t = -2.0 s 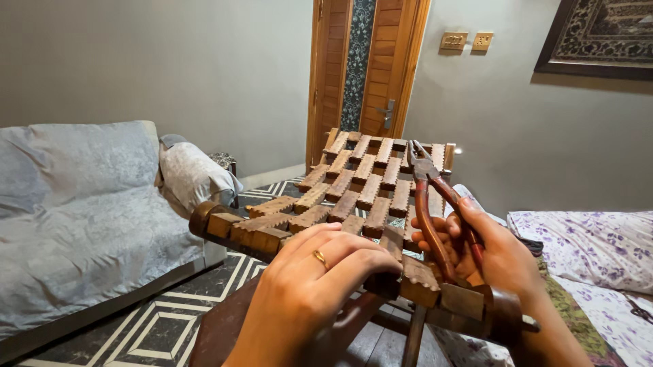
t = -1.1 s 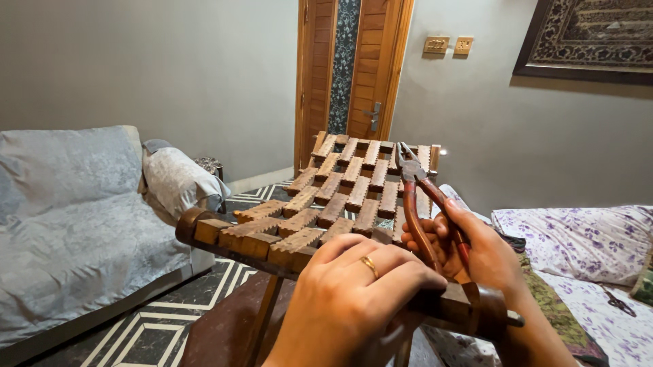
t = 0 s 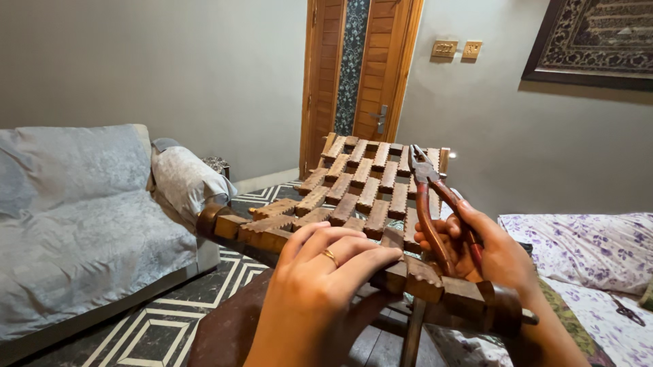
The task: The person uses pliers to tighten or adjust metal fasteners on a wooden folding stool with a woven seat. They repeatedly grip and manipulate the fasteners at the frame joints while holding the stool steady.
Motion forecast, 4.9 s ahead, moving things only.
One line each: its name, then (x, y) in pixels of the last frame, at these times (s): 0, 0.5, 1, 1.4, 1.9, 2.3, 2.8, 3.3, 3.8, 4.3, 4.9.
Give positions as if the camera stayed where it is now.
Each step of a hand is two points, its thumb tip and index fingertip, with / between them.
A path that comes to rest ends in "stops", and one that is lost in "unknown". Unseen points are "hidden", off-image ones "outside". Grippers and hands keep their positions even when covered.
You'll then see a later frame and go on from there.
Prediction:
red-handled pliers: (437, 201) (540, 221) (647, 300) outside outside outside outside outside outside outside outside
left hand: (391, 295)/(395, 249) (401, 315)/(388, 229) (398, 297)/(413, 233) outside/(553, 360) (577, 331)/(559, 303) (632, 337)/(604, 312) outside/(639, 325) outside/(642, 324) outside outside outside
right hand: (467, 198)/(458, 228) (567, 219)/(541, 236) outside outside outside outside outside outside outside outside outside

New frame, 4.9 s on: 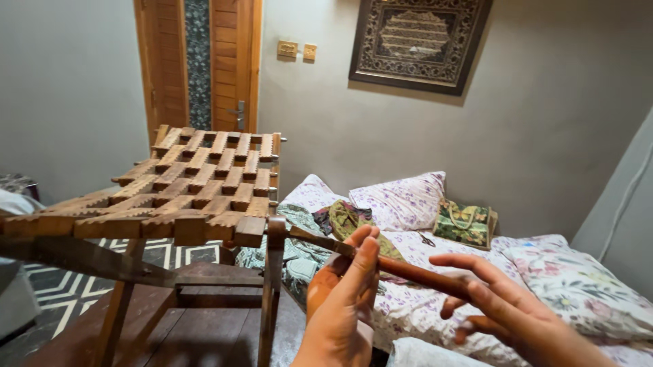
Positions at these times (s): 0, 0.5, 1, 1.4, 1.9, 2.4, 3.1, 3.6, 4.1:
red-handled pliers: (375, 261) (373, 247) (373, 258) (373, 254) (367, 264) (374, 265) (382, 258) (380, 258) (378, 249)
left hand: (371, 246)/(369, 233) (375, 246)/(373, 221) (444, 300)/(420, 230) (437, 276)/(411, 235) (423, 281)/(418, 233) (430, 297)/(436, 243) (437, 285)/(448, 232) (438, 262)/(444, 229) (428, 236)/(438, 217)
right hand: (467, 278)/(446, 268) (479, 257)/(439, 239) (458, 251)/(432, 268) (472, 249)/(440, 274) (456, 263)/(414, 253) (464, 264)/(437, 256) (478, 250)/(455, 251) (482, 249)/(454, 243) (445, 299)/(477, 222)

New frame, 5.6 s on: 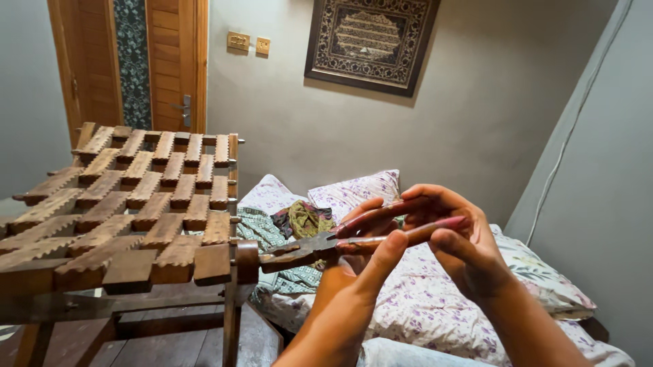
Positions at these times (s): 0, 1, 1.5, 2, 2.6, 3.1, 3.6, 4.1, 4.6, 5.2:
red-handled pliers: (355, 236) (348, 247) (359, 251) (355, 243) (357, 239) (365, 239) (356, 245) (357, 267) (390, 261) (58, 332)
left hand: (397, 240)/(380, 201) (371, 237)/(394, 229) (413, 278)/(388, 206) (413, 269)/(377, 211) (420, 262)/(381, 205) (410, 255)/(395, 224) (374, 232)/(377, 221) (374, 241)/(373, 231) (432, 274)/(412, 232) outside/(133, 263)
right hand: (440, 236)/(410, 196) (416, 210)/(407, 249) (409, 216)/(388, 258) (430, 218)/(398, 233) (451, 251)/(424, 202) (447, 213)/(428, 223) (439, 220)/(419, 241) (424, 236)/(405, 240) (446, 262)/(408, 254) (220, 290)/(181, 287)

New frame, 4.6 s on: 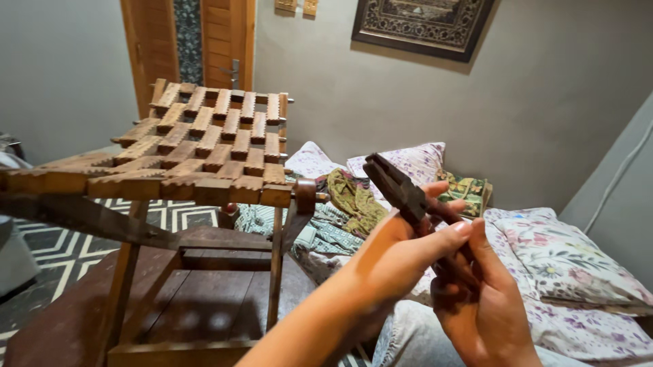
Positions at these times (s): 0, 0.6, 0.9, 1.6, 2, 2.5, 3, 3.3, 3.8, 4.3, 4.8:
red-handled pliers: (423, 216) (144, 218) outside outside outside (10, 123) (18, 94) (14, 89) (92, 103) (92, 93) (94, 92)
left hand: (461, 225)/(450, 191) (133, 220)/(198, 168) outside outside outside outside/(4, 140) (1, 121)/(39, 120) (43, 121)/(75, 123) (82, 107)/(118, 111) (81, 105)/(122, 109) (26, 88)/(100, 122)
right hand: (483, 226)/(444, 215) (264, 217)/(233, 210) outside outside outside (31, 130)/(25, 126) outside/(7, 78) (2, 84)/(26, 80) (76, 95)/(86, 105) (78, 80)/(83, 86) (92, 89)/(82, 101)

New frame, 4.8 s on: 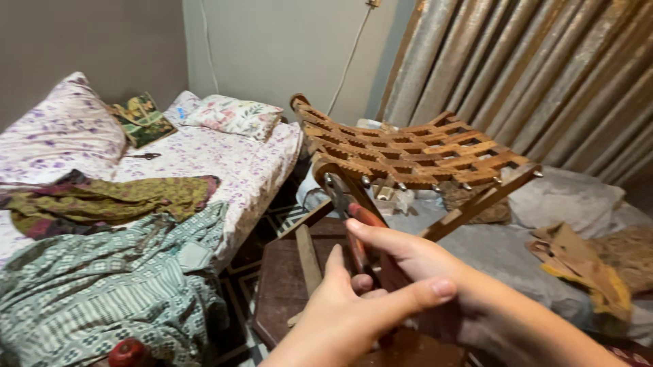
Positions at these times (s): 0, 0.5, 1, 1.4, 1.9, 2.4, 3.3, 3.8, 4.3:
red-handled pliers: (359, 226) (352, 232) (352, 234) (354, 236) (341, 244) (328, 247) (338, 247) stops
left hand: (429, 287)/(372, 245) (373, 264)/(394, 292) (391, 303)/(406, 318) (344, 279)/(423, 286) (287, 292)/(363, 321) (360, 292)/(366, 301) (341, 323)/(376, 325) (354, 292)/(406, 305) (356, 276)/(348, 334)
right hand: (355, 228)/(359, 259) (335, 223)/(346, 292) (325, 234)/(374, 301) (348, 217)/(331, 267) (342, 209)/(312, 267) (319, 235)/(318, 270) (353, 226)/(287, 258) (337, 225)/(321, 256) (329, 232)/(331, 274)

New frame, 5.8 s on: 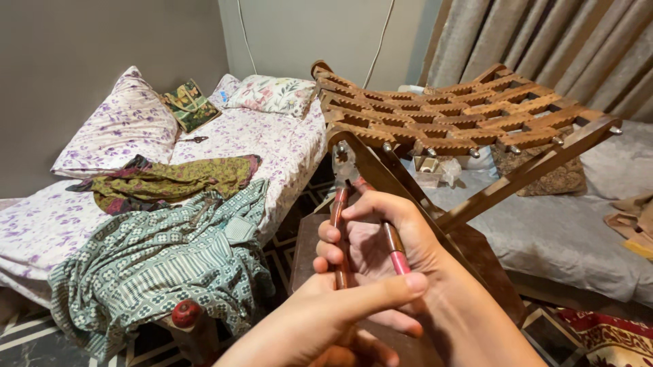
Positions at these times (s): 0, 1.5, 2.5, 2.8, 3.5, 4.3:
red-handled pliers: (359, 212) (342, 211) (357, 216) (357, 218) (352, 220) (352, 228)
left hand: (400, 272)/(400, 276) (307, 246)/(348, 225) (422, 286)/(321, 291) (409, 293)/(343, 338) (382, 260)/(372, 296) (337, 250)/(366, 239)
right hand: (350, 208)/(343, 232) (352, 192)/(286, 211) (332, 201)/(338, 217) (332, 207)/(341, 223) (344, 213)/(312, 235) (376, 233)/(292, 247)

